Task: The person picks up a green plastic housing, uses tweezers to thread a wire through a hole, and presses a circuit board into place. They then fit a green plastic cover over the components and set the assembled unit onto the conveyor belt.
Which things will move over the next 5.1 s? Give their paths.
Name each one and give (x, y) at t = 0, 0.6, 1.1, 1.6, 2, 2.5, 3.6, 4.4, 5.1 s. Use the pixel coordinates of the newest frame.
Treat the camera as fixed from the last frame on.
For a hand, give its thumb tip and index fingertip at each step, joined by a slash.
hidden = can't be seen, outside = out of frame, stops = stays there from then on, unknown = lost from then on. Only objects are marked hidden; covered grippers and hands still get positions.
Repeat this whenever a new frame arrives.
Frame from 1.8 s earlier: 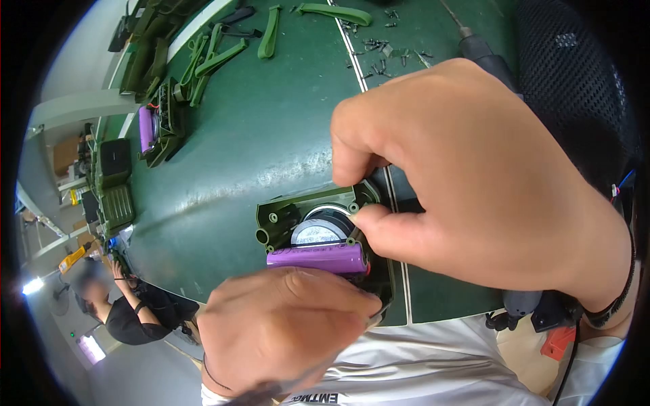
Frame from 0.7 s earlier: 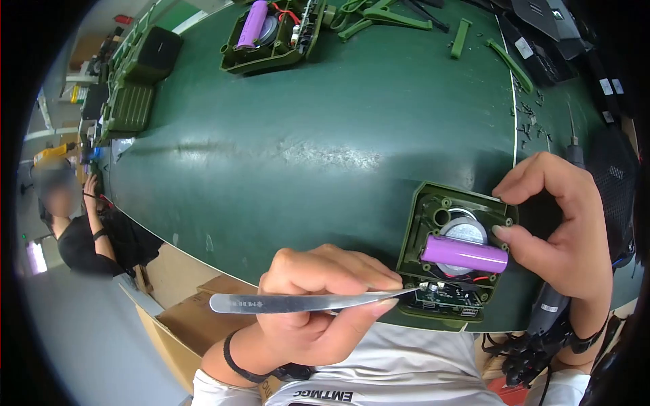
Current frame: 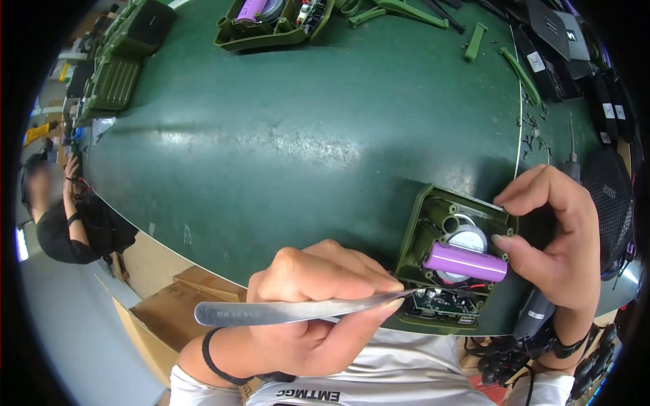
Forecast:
metal tweezers: (310, 310) (318, 317) (320, 329) (381, 333) (321, 329) (330, 328) (330, 337) (331, 348) (289, 318)
left hand: (391, 304)/(361, 283) (395, 314)/(383, 279) (396, 314)/(367, 291) (400, 321)/(379, 320) (389, 316)/(376, 291) (393, 307)/(362, 290) (381, 311)/(361, 308) (396, 307)/(372, 315) (372, 297)/(277, 275)

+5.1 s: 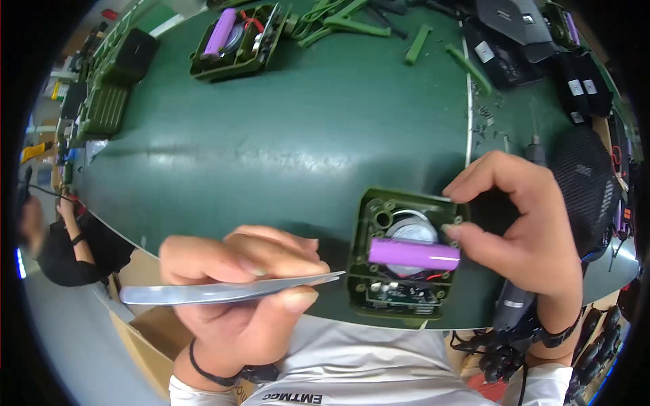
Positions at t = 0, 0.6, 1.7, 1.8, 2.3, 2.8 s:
open green speaker housing with purple battery: (408, 256) (417, 247) (420, 244) (413, 247) (403, 251) (423, 249)
metal tweezers: (236, 291) (334, 103) (411, 323) (407, 327) (396, 336) (395, 342)
left hand: (308, 279)/(226, 256) (430, 151)/(336, 67) (432, 307)/(442, 280) (431, 309)/(441, 284) (429, 311)/(430, 312) (414, 317)/(420, 317)
right hand: (463, 231)/(470, 202) (466, 240)/(466, 192) (472, 250)/(450, 167) (477, 249)/(458, 171) (367, 226)/(321, 124) (456, 278)/(443, 199)

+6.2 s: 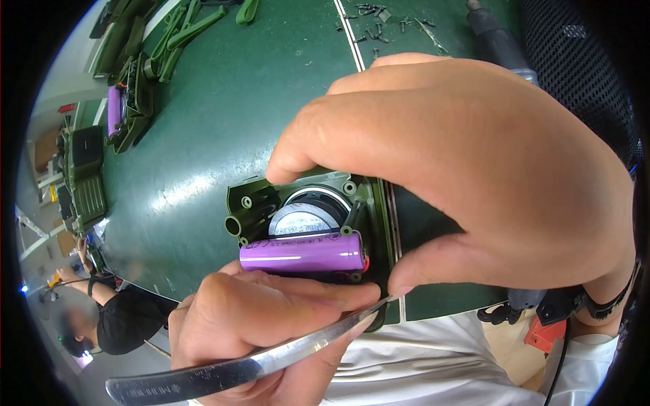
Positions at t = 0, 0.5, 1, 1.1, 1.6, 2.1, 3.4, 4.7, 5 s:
open green speaker housing with purple battery: hidden hidden (305, 256) (299, 262) (264, 274) (263, 295) (306, 236) stops
metal tweezers: (264, 361) (264, 355) (147, 377) (118, 375) (135, 303) (120, 291) (275, 314) (292, 304) (312, 294)
left hand: (343, 306)/(287, 305) (349, 301)/(293, 300) outside/(162, 339) outside/(137, 350) (173, 301)/(149, 285) (129, 289)/(152, 280) (253, 345)/(218, 345) (273, 340)/(277, 311) (292, 339)/(281, 340)

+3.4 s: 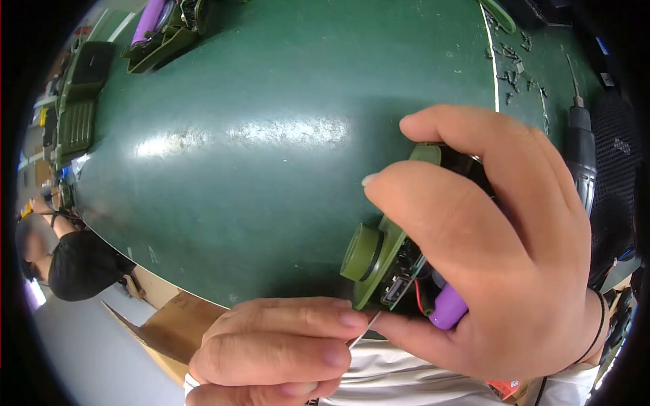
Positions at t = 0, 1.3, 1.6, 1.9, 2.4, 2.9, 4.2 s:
metal tweezers: (355, 340) (374, 328) (375, 313) (375, 306) (378, 302) (362, 339) (350, 338)
left hand: (322, 378)/(268, 379) (332, 365)/(371, 341) (344, 360)/(335, 363) (336, 334)/(335, 339) (330, 335)/(312, 376) (297, 372)/(306, 362) (267, 387)/(280, 385)

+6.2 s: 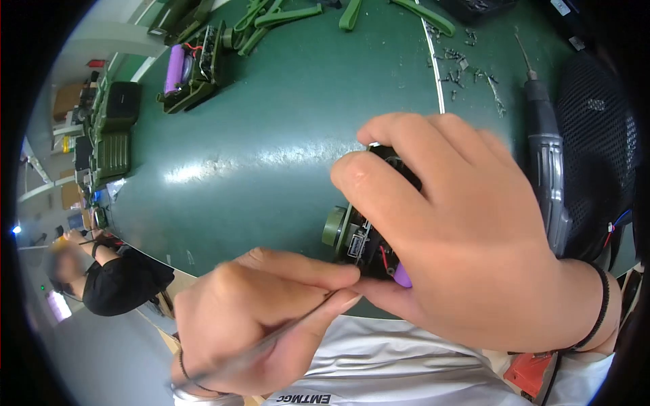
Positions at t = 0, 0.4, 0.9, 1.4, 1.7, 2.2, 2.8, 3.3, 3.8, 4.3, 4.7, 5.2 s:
open green speaker housing with purple battery: hidden (376, 236) (375, 235) (377, 236) (378, 235) (377, 236) (375, 236) (376, 237) (375, 239) (378, 229) (382, 236) (389, 215)
metal tweezers: (274, 337) (269, 319) (272, 324) (269, 320) (267, 316) (266, 315) (277, 335) (285, 346) (297, 354) (290, 346) (314, 316) (346, 273)
left hand: (346, 298)/(312, 298) (334, 290)/(288, 286) (344, 293)/(299, 288) (339, 286)/(287, 286) (338, 286)/(285, 283) (336, 285)/(282, 282) (344, 283)/(286, 292) (347, 280)/(319, 306) (349, 277)/(336, 300) (353, 306)/(321, 310) outside outside/(283, 382)

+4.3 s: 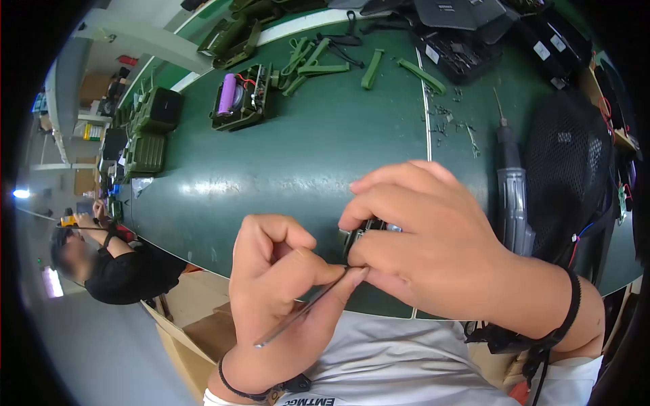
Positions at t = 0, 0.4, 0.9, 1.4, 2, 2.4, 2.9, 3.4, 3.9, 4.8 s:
open green speaker housing with purple battery: (376, 228) (378, 233) (384, 223) (389, 215) (388, 217) (388, 216) (387, 215) (385, 218) (380, 223) (388, 202)
metal tweezers: (307, 307) (327, 285) (352, 257) (345, 263) (349, 260) (350, 267) (351, 263) (353, 264) (322, 230) (266, 165)
left hand: (355, 285)/(332, 282) (241, 399)/(328, 352) (239, 334)/(297, 334) (294, 325)/(300, 333) (251, 322)/(295, 331) (255, 349)/(294, 335) (265, 335)/(292, 337) (266, 324)/(286, 334) (247, 342)/(325, 329) (256, 278)/(249, 228)

